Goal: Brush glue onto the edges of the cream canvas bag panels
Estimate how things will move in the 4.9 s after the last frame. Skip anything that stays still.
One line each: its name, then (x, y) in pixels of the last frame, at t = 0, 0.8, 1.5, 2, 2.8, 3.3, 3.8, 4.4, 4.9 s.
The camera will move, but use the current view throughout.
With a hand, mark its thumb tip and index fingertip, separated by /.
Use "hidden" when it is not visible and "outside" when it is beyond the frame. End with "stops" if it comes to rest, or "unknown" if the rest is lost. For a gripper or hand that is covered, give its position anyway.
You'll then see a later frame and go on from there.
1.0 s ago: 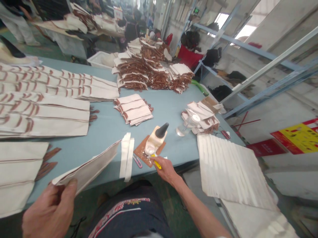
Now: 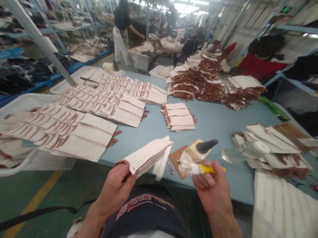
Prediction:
yellow-handled glue brush: (191, 175) (166, 163) (162, 165) (167, 165) (170, 154) (163, 155) (163, 152) (173, 143) (162, 122)
cream canvas bag panel with brown trim: (147, 157) (136, 153) (139, 153) (138, 154) (145, 156) (144, 171) (146, 172) (146, 166) (144, 152)
left hand: (133, 169)/(137, 177) (128, 168)/(137, 175) (128, 170)/(140, 174) (129, 169)/(138, 176) (132, 165)/(138, 168) (139, 166)/(141, 156) (143, 170)/(143, 160) (140, 165)/(141, 160) (134, 162)/(137, 160)

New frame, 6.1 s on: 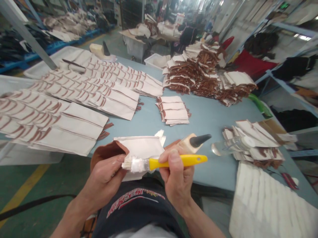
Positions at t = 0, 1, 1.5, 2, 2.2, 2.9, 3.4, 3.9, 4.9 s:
yellow-handled glue brush: (161, 163) (163, 158) (176, 161) (164, 145) (158, 140) (179, 156) (166, 180) (156, 193) (162, 161)
cream canvas bag panel with brown trim: (134, 152) (139, 169) (140, 174) (136, 179) (134, 178) (143, 182) (136, 172) (128, 173) (145, 183)
left hand: (127, 163)/(134, 171) (137, 161)/(139, 154) (136, 167)/(138, 158) (136, 170)/(140, 157) (132, 165)/(138, 158) (128, 178)/(131, 190) (126, 179)/(131, 189) (126, 176)/(131, 187) (136, 170)/(140, 164)
right hand: (176, 145)/(163, 161) (166, 161)/(153, 163) (174, 164)/(161, 165) (161, 146)/(154, 142) (153, 137)/(146, 137) (183, 142)/(167, 148) (175, 173)/(158, 183) (157, 179)/(146, 186) (169, 161)/(156, 165)

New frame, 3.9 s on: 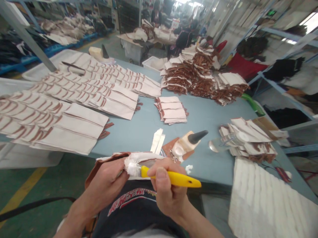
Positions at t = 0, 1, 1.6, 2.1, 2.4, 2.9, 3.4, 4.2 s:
yellow-handled glue brush: (159, 175) (163, 147) (158, 132) (168, 120) (173, 127) (160, 134) (164, 137) (164, 139)
cream canvas bag panel with brown trim: (132, 164) (148, 170) (145, 164) (149, 149) (143, 157) (144, 158) (145, 156) (146, 153)
left hand: (130, 166)/(134, 176) (140, 158)/(143, 155) (139, 152)/(145, 147) (134, 162)/(134, 171) (132, 155)/(133, 163) (132, 158)/(134, 168) (133, 155)/(130, 165) (146, 150)/(145, 151)
right hand: (160, 162)/(150, 171) (169, 146)/(158, 152) (156, 132)/(151, 129) (164, 115)/(159, 118) (171, 119)/(164, 124) (167, 121)/(159, 136) (169, 121)/(159, 138) (163, 139)/(155, 142)

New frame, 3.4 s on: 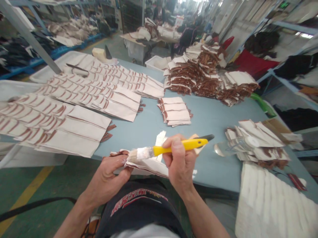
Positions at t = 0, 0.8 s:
left hand: (134, 165)/(131, 175) (147, 160)/(146, 161)
right hand: (173, 133)/(161, 149) (166, 150)/(157, 153)

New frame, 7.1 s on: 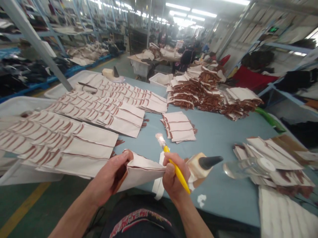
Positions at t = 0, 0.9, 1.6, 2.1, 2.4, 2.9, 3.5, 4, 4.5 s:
yellow-handled glue brush: (171, 162) (182, 178) (166, 181) (167, 171) (175, 166) (172, 176) (171, 173) (170, 189) (157, 192)
cream canvas bag panel with brown trim: (141, 171) (137, 162) (139, 161) (141, 164) (139, 166) (147, 174) (147, 189) (143, 203) (139, 202)
right hand: (168, 162)/(162, 154) (182, 175)/(169, 179) (170, 166)/(159, 180) (169, 157)/(164, 170) (173, 153)/(168, 165) (179, 166)/(166, 175) (167, 173)/(157, 176) (163, 181)/(153, 184) (154, 196)/(145, 195)

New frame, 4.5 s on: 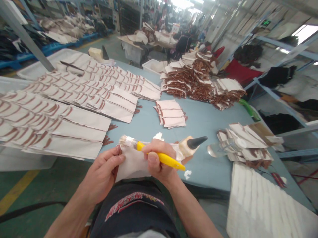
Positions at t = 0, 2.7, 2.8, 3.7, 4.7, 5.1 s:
yellow-handled glue brush: (150, 152) (170, 169) (169, 169) (162, 166) (178, 150) (191, 145)
cream canvas bag panel with brown trim: (134, 163) (152, 170) (150, 169) (146, 148) (146, 139) (147, 143)
left hand: (133, 161)/(132, 154) (154, 163)/(151, 160) (152, 161)/(149, 160) (139, 154)/(143, 165) (144, 153)/(146, 161) (142, 151)/(148, 156)
right hand: (147, 154)/(139, 155) (168, 189)/(159, 171) unknown

